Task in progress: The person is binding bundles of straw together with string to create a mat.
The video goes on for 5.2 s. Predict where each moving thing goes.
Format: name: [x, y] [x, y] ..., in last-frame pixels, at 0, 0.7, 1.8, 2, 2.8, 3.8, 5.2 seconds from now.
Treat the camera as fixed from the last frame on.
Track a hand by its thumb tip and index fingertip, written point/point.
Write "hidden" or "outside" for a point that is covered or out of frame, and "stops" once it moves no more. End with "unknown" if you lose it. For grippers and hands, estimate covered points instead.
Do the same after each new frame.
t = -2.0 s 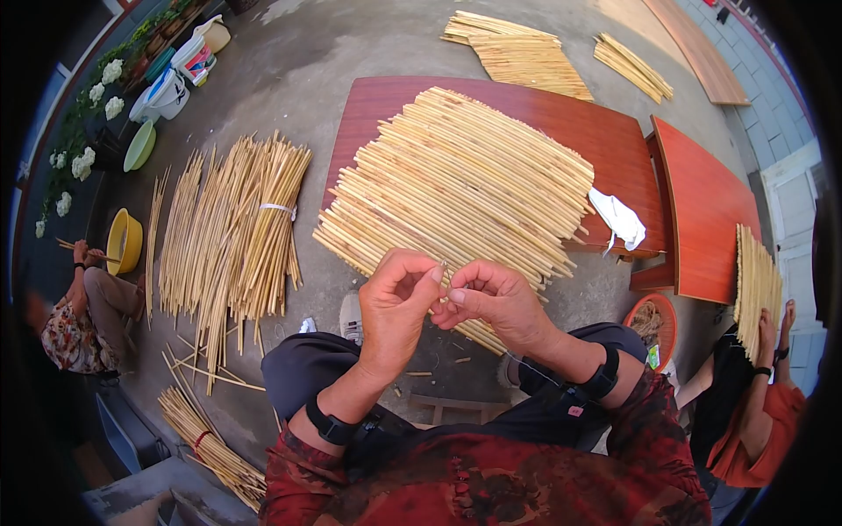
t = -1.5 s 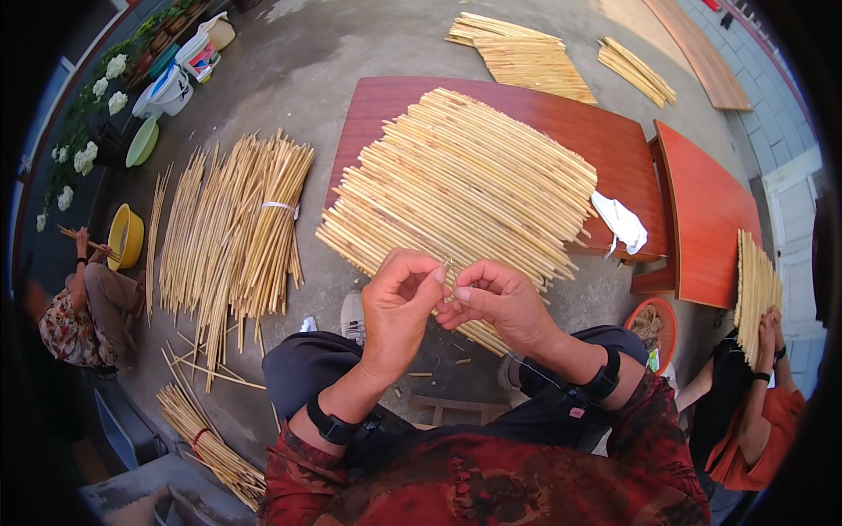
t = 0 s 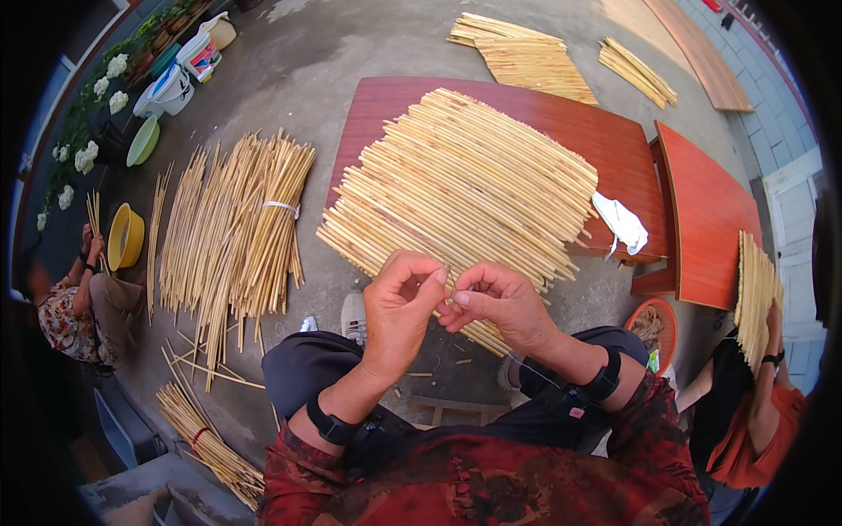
left hand: [443, 277]/[443, 273] [459, 288]/[464, 279] [467, 283]/[475, 273] [473, 283]/[478, 272] [457, 278]/[463, 269] [449, 274]/[448, 272] [453, 276]/[449, 273]
right hand: [461, 294]/[455, 294] [474, 291]/[455, 268] [485, 281]/[471, 271] [487, 278]/[479, 274] [474, 283]/[466, 281] [470, 287]/[462, 286] [470, 289]/[460, 287]

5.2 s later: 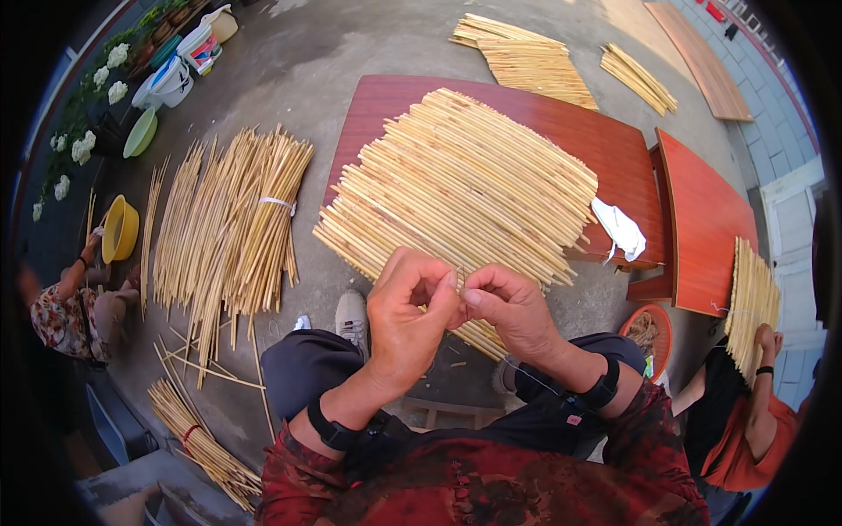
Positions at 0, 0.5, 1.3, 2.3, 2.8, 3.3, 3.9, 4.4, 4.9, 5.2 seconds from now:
thin metal needle: [462, 281] [461, 282] [462, 285] [464, 283] [463, 283] [462, 284] [461, 287] [459, 290] [462, 302] [466, 307]
left hand: [456, 280]/[452, 277] [454, 280]/[451, 280] [454, 281]/[449, 280] [455, 282]/[450, 283] [452, 283]/[450, 284] [452, 283]/[450, 283] [452, 279]/[452, 279] [455, 279]/[454, 280] [460, 282]/[463, 282] [466, 286]/[468, 285]
right hand: [472, 293]/[461, 291] [470, 294]/[461, 292] [470, 296]/[460, 296] [471, 298]/[462, 297] [470, 299]/[462, 298] [470, 301]/[460, 297] [469, 300]/[460, 299] [469, 298]/[460, 297] [481, 281]/[473, 267] [479, 283]/[471, 274]

